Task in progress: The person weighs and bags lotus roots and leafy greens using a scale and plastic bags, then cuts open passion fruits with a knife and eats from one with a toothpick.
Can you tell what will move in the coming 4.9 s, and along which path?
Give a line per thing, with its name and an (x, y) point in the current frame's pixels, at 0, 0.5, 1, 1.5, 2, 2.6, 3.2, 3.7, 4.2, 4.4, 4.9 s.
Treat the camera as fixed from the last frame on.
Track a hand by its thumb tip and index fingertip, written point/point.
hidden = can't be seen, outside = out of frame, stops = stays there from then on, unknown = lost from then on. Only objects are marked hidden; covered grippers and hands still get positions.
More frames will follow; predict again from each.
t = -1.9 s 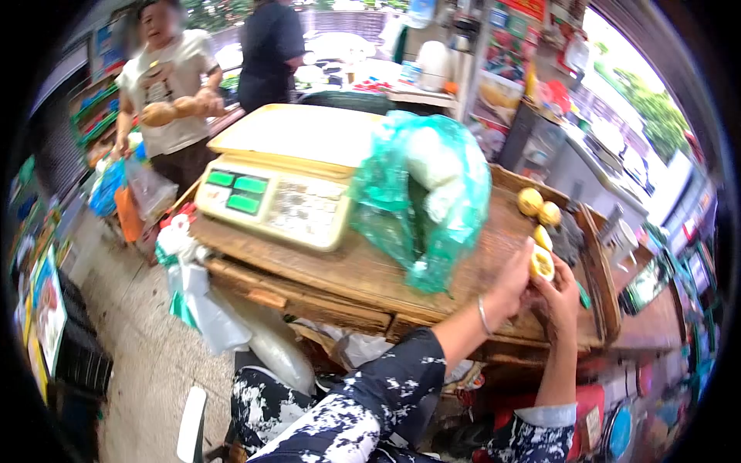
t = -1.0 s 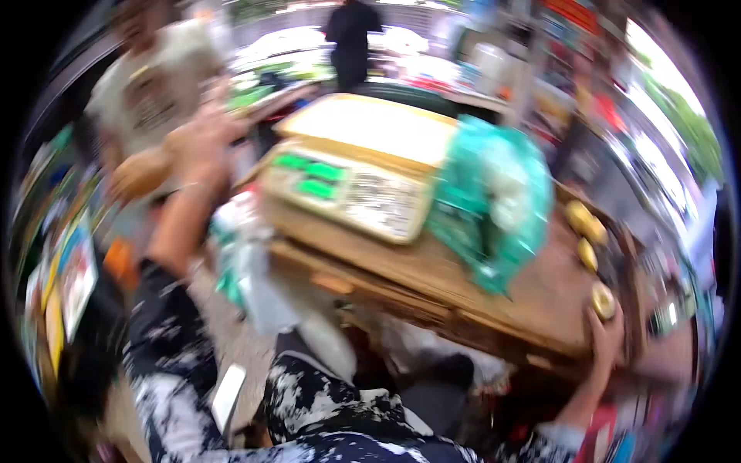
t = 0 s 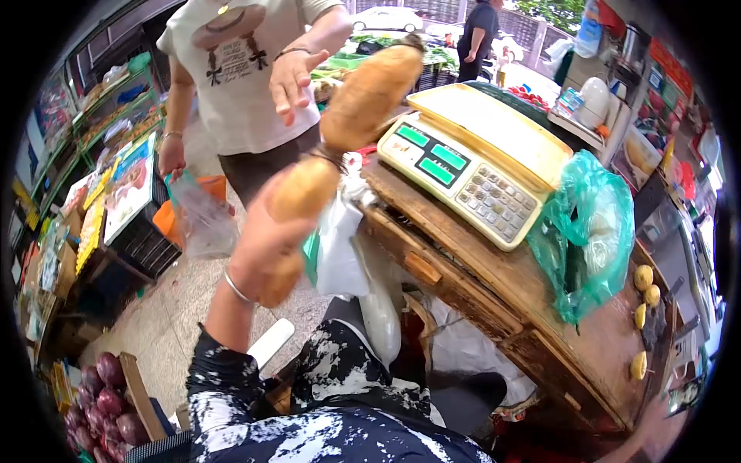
two-segment lotus root: (295, 214) (407, 301) (415, 287) (408, 289) (406, 293) (397, 321) (410, 338) (442, 265) (437, 260) (441, 264) (448, 268)
single lotus root segment: (370, 96) (511, 194) (522, 220) (509, 225) (508, 219) (506, 223) (506, 223) (506, 118) (508, 117) (508, 125) (521, 122)
green-handled knife: hidden (502, 324) (471, 312) (466, 312) hidden hidden hidden hidden (648, 280) (613, 301) (599, 323)
left hand: (316, 224)/(302, 169) (418, 320)/(428, 266) (419, 308)/(418, 250) (412, 307)/(409, 253) (412, 317)/(412, 258) (396, 330)/(433, 303) (387, 321)/(452, 341) (441, 241)/(478, 242) (446, 231)/(474, 228) (449, 239)/(477, 235) (468, 264)/(469, 211)
right hand: (653, 386)/(658, 380) (492, 331)/(481, 311) (463, 275)/(455, 269) (453, 277)/(447, 278) (448, 278)/(445, 274) (463, 300)/(455, 286) (478, 315)/(466, 298) (623, 297)/(623, 280) (643, 269)/(654, 266) (609, 300)/(620, 294) (493, 112)/(541, 111)

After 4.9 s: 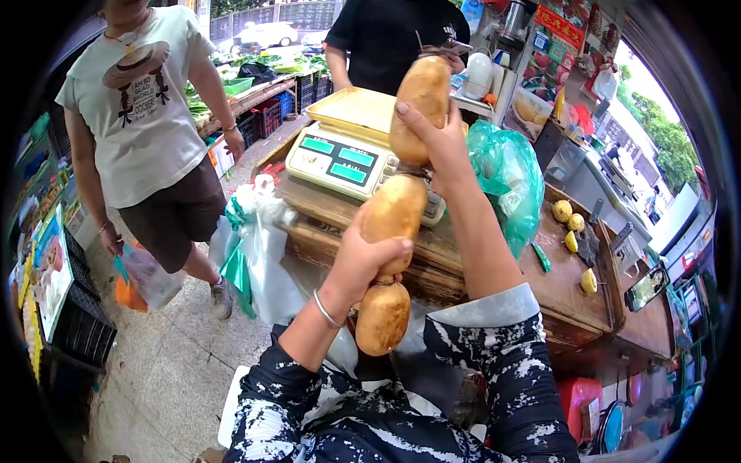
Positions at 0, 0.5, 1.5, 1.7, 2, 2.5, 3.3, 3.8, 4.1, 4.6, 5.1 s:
two-segment lotus root: (389, 255) (372, 245) (384, 108) (382, 108) (375, 105) (375, 105) (375, 105) (380, 104) (386, 74) (225, 204) (323, 278)
single lotus root segment: (420, 110) (446, 126) (526, 216) (519, 218) (521, 232) (523, 244) (532, 262) (544, 278) (542, 257) (411, 109) (406, 119)
left hand: (408, 244)/(392, 200) (391, 259)/(377, 196) (394, 124)/(421, 99) (395, 125)/(416, 89) (378, 142)/(385, 116) (413, 227)/(399, 188) (356, 85)/(347, 83) (372, 110)/(374, 97) (367, 86)/(361, 73) (259, 236)/(251, 204) (320, 297)/(310, 264)
right hand: (401, 106)/(438, 96) (445, 112)/(435, 115) (526, 236)/(506, 216) (520, 239)/(502, 218) (520, 252)/(503, 232) (520, 265)/(506, 243) (529, 280)/(518, 255) (540, 300)/(529, 268) (543, 283)/(530, 247) (409, 124)/(421, 95) (399, 130)/(411, 105)

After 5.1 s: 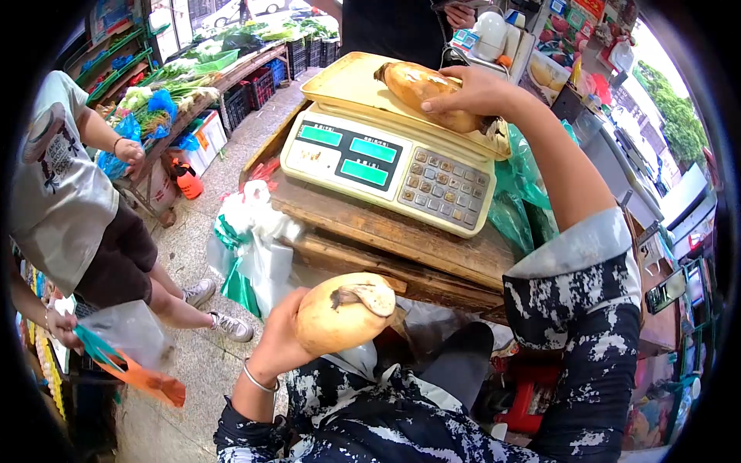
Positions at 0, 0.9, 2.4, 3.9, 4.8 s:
two-segment lotus root: (344, 313) (372, 318) (546, 334) (609, 272) (609, 272)
single lotus root segment: (434, 96) (439, 96) (439, 96) (439, 96) (630, 228)
clear plastic bag: (269, 264) hidden hidden (272, 292) hidden
left hand: (344, 340)/(328, 299) (370, 337)/(358, 303) (483, 386)/(491, 340) (269, 300)/(262, 307) (489, 268)/(500, 244)
right hand: (431, 114)/(440, 77) (430, 231)/(440, 181) (511, 374)/(527, 314) (560, 163)/(557, 126) (658, 212)/(629, 197)

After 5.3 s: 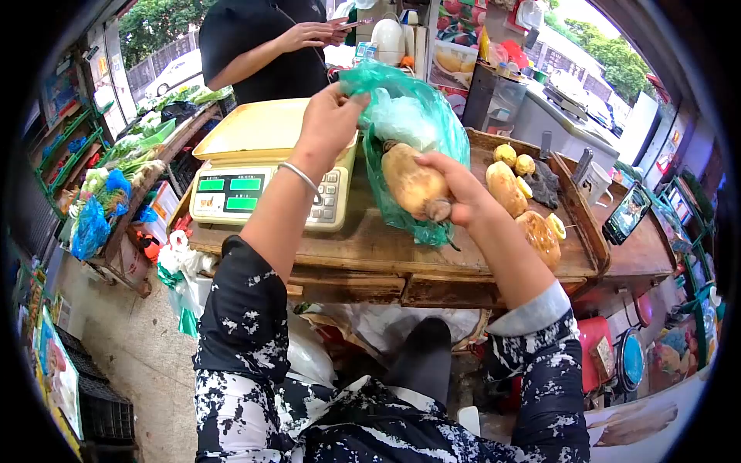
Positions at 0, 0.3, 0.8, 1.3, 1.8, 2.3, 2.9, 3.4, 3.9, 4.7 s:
single lotus root segment: (415, 182) (400, 167) (388, 166) (384, 149) (376, 148) (374, 151) (381, 159) (387, 166) stops
green plastic bag of vegetables: (415, 139) (412, 140) (409, 144) (414, 144) (411, 145) (412, 144) (419, 163) stops
left hand: (368, 94)/(366, 101) (363, 92)/(362, 98) (354, 109)/(354, 109) (350, 106)/(351, 111) (343, 114)/(344, 119) (342, 120)/(345, 122) (346, 150)/(335, 125) (348, 216)/(348, 196) (424, 336)/(438, 309) (261, 371)/(257, 376)
right hand: (421, 155)/(406, 168) (392, 146)/(388, 153) (376, 159)/(390, 163) (374, 167)/(399, 154) (370, 169)/(395, 146) (371, 175)/(394, 143) (364, 154)/(376, 141) (514, 214)/(521, 188) (579, 254)/(581, 250) (510, 245)/(513, 251)

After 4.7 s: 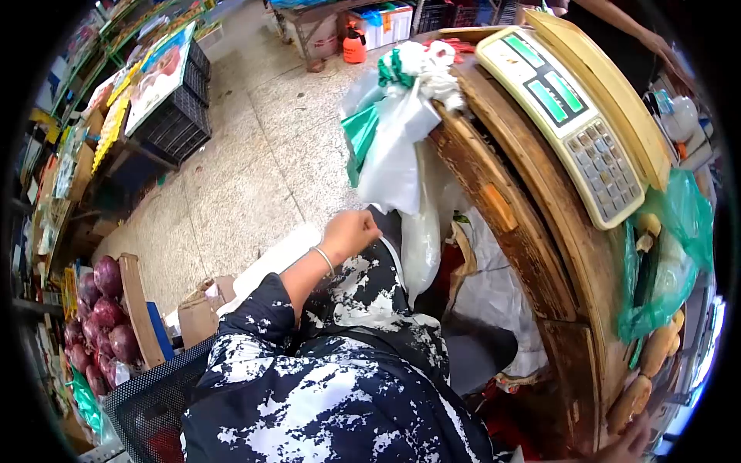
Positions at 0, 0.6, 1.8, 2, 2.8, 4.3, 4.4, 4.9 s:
two-segment lotus root: (645, 376) (645, 376) (645, 376) (645, 376) (614, 261) (362, 185) (365, 207) (383, 221)
clear plastic bag: (391, 156) (405, 144) (398, 155) (396, 161) (405, 161) (369, 201) (365, 206) (392, 212)
left hand: (380, 233)/(370, 232) (389, 142)/(384, 140) (390, 183)/(388, 185) (377, 170)/(372, 174) (394, 173)/(391, 165) (322, 124)/(331, 125) (325, 134)/(331, 137) (282, 134)/(284, 108)
right hand: (642, 402)/(635, 405) (452, 266)/(464, 280) (478, 283)/(501, 253) (678, 355)/(680, 362) (647, 298)/(654, 233) (358, 214)/(376, 204) (361, 232)/(375, 222) (370, 230)/(376, 231)

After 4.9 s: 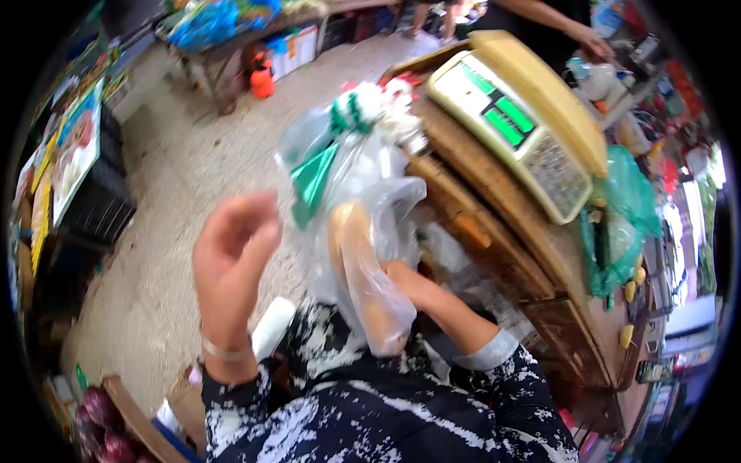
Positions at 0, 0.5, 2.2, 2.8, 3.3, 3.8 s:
two-segment lotus root: (365, 272) (595, 78) (571, 98) stops
passion fruit half: (625, 336) (625, 336) (625, 336) (626, 337) (625, 349) (570, 340)
clear plastic bag: (370, 260) (593, 64) (559, 68) stops
toothpick: hidden hidden (647, 347) (628, 343) (630, 350) (590, 346)
right hand: (361, 286)/(361, 283) (575, 70)/(593, 77) (637, 381)/(633, 379) (621, 337)/(629, 342) (614, 357)/(627, 342) (586, 357)/(600, 336)

